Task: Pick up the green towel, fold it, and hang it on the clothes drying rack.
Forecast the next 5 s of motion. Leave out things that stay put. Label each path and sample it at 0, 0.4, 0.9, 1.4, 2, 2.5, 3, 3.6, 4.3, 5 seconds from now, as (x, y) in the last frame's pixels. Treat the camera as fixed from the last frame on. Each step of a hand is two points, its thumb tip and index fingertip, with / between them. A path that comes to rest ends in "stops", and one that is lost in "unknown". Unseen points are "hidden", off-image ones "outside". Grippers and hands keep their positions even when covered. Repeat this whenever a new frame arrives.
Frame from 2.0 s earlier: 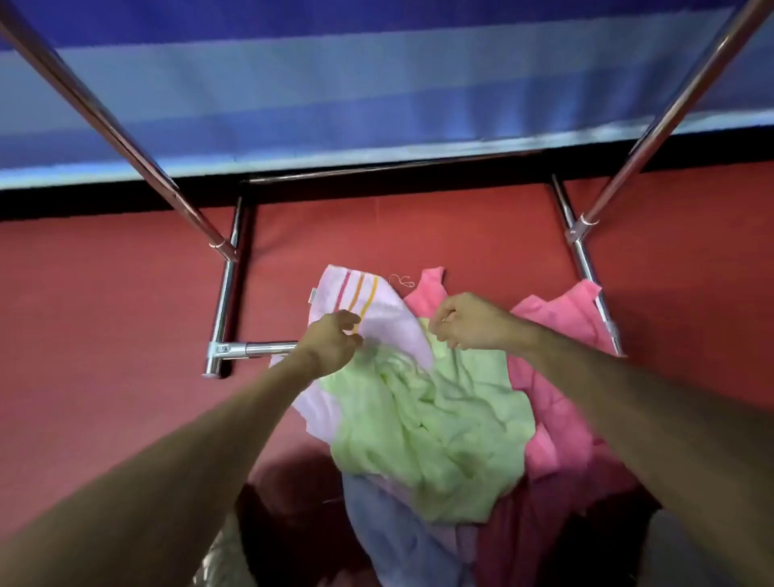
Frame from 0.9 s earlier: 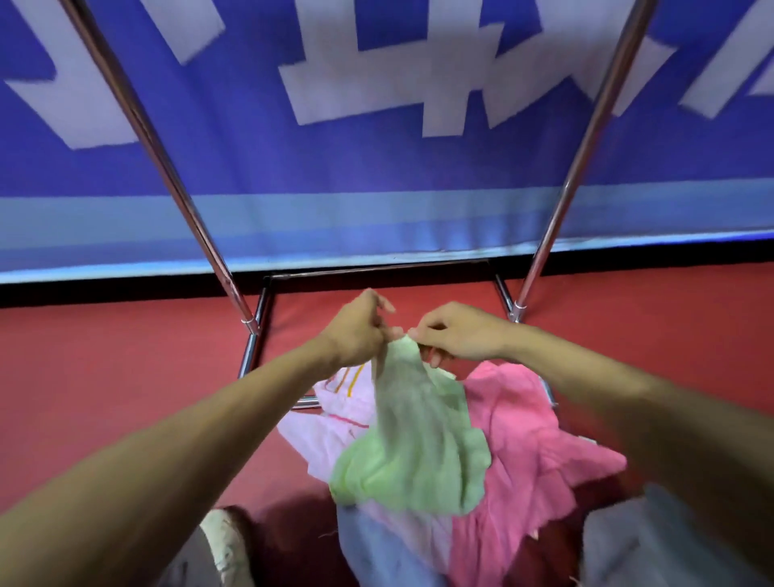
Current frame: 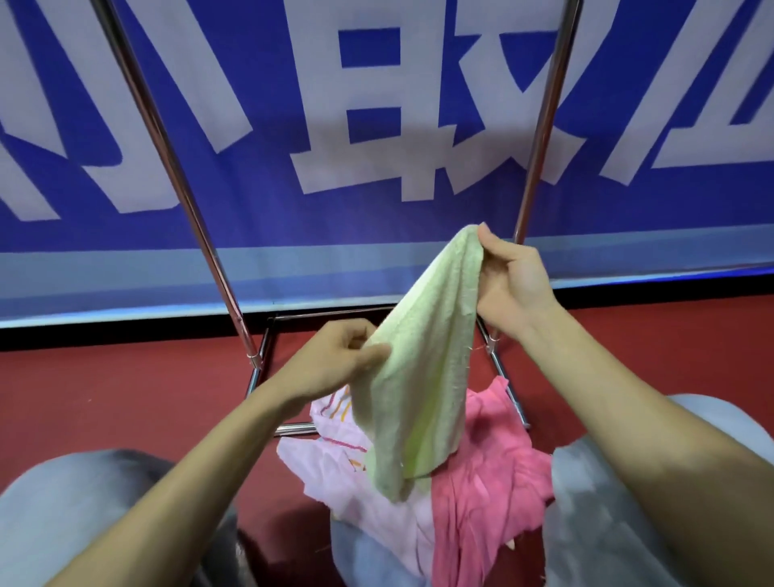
light green towel: (417, 363) (424, 373) (399, 405) (390, 402) (399, 397) (408, 383) (420, 370) (400, 361) (419, 267) outside
left hand: (391, 344)/(382, 357) (374, 352)/(366, 372) (360, 304)/(374, 320) (346, 307)/(354, 318) (377, 295)/(379, 294) (432, 343)/(440, 306) (414, 322)/(415, 306) (363, 300)/(341, 300) (308, 66)/(321, 70) unknown
right hand: (472, 228)/(467, 240) (489, 239)/(480, 242) (406, 312)/(388, 312) (385, 337)/(390, 339) (394, 316)/(395, 306) (417, 287)/(407, 274) (434, 265)/(422, 256) (439, 252)/(444, 257) (472, 45)/(468, 73) unknown

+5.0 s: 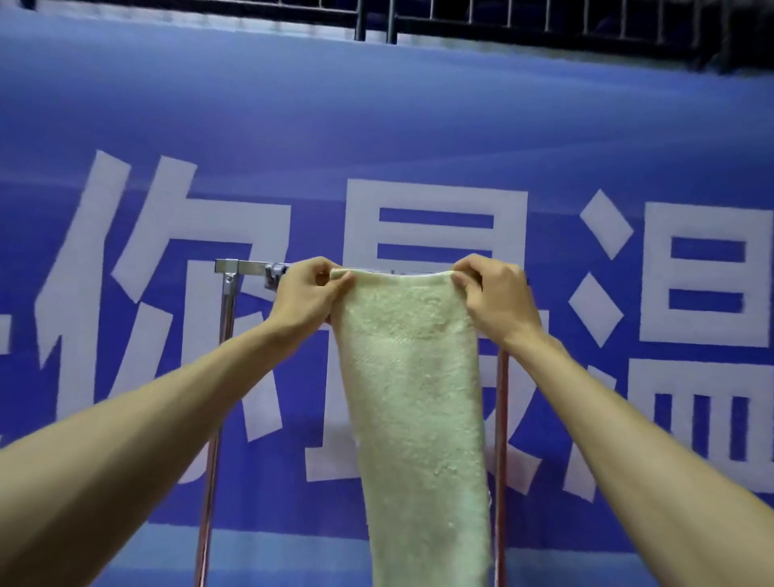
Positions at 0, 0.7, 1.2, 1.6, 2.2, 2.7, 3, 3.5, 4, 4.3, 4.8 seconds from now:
light green towel: (417, 442) outside outside outside outside outside outside outside outside outside (362, 561)
left hand: (353, 267)/(353, 277) (333, 389)/(338, 401) outside (312, 576)/(311, 585) (329, 584)/outside outside outside/(340, 576) outside/(334, 567) outside (360, 578)/(359, 585) (363, 388)/(357, 403)
right hand: (457, 269)/(453, 273) (428, 413)/(429, 422) outside (405, 573)/(404, 577) outside outside outside outside outside outside (398, 395)/(391, 385)

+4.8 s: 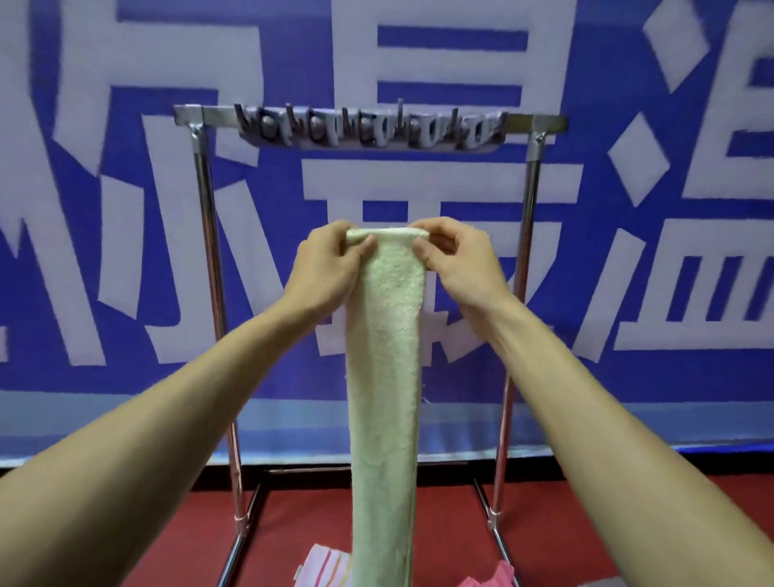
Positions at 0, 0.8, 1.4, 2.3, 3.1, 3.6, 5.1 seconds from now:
light green towel: (385, 411) (411, 390) (369, 509) (379, 514) (378, 495) (344, 500) (347, 509)
left hand: (374, 238)/(368, 256) (391, 241)/(400, 258) (334, 401)/(336, 410) (337, 402)/(352, 426) (357, 404)/(356, 417) (308, 408)/(307, 414) (343, 415)/(336, 417)
right hand: (417, 245)/(408, 235) (442, 238)/(402, 269) (378, 454)/(377, 456) (386, 410)/(382, 414) (401, 404)/(359, 426) (360, 464)/(360, 463) (373, 434)/(365, 449)

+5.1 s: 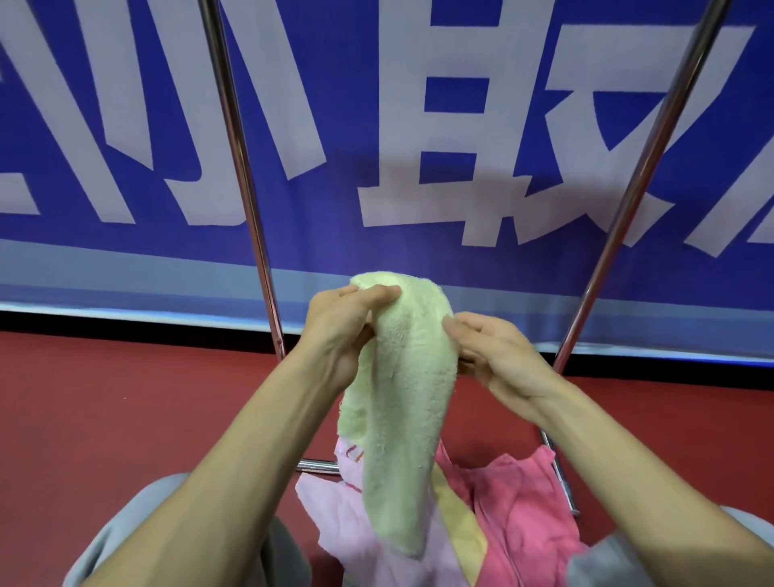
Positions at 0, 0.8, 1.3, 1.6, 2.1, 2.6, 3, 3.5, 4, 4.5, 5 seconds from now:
light green towel: (402, 399) (471, 394) (444, 397) (458, 380) (419, 280) (386, 74) outside outside (277, 15) (295, 98) (295, 98)
left hand: (400, 291)/(389, 293) (448, 321)/(452, 321) (458, 336)/(466, 315) (468, 247)/(460, 265) outside outside outside outside outside outside (430, 333)/(437, 336)
right hand: (440, 318)/(425, 335) (481, 314)/(477, 293) (497, 319)/(493, 311) (515, 300)/(516, 309) (481, 73)/(453, 121) outside outside outside outside outside/(361, 2) (470, 332)/(465, 328)

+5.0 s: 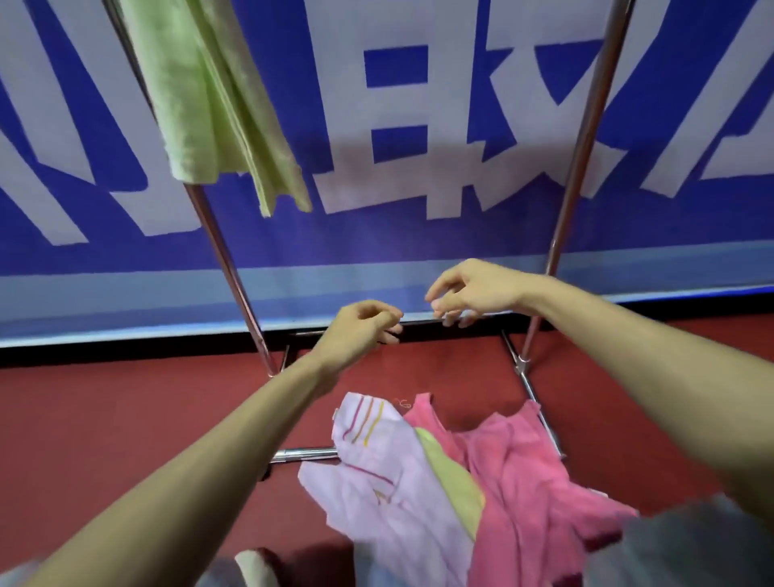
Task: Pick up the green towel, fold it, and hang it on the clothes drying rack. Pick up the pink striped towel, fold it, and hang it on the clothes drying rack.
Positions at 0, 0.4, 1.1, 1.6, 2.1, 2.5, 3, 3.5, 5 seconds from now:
pale pink striped towel: (387, 496) (387, 496) (397, 434) (414, 465) (425, 503) (428, 496) (453, 465) (450, 457) (428, 585)
left hand: (396, 314)/(403, 317) (384, 441)/(388, 437) (384, 470)/(383, 467) (420, 393)/(415, 385) (449, 337)/(429, 344) (448, 333)/(433, 330) (445, 321)/(418, 358) (431, 325)/(408, 325) (388, 349)/(393, 348)
right hand: (436, 308)/(432, 304) (440, 411)/(437, 417) (423, 446)/(415, 448) (423, 380)/(425, 386) (447, 302)/(447, 309) (468, 279)/(465, 295) (531, 245)/(542, 264) (541, 238)/(530, 243) (412, 372)/(412, 362)

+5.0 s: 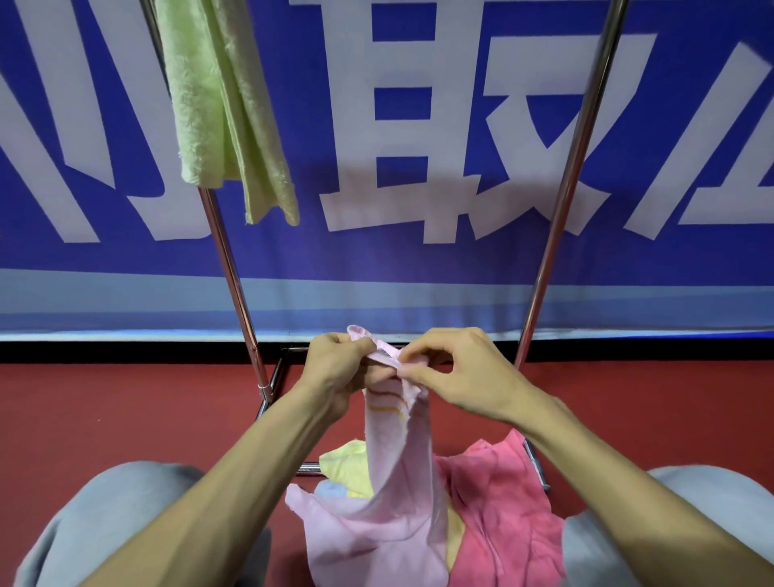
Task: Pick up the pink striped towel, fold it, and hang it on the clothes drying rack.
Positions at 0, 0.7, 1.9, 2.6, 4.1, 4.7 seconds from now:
pale pink striped towel: (387, 490) (397, 492) (402, 457) (382, 454) (416, 249) (420, 249)
left hand: (376, 352)/(381, 351) (372, 368)/(385, 365) (366, 319)/(365, 313) (349, 303)/(351, 315) outside outside
right hand: (397, 371)/(398, 363) (434, 350)/(423, 356) (471, 319)/(461, 317) (448, 365)/(451, 363) outside outside

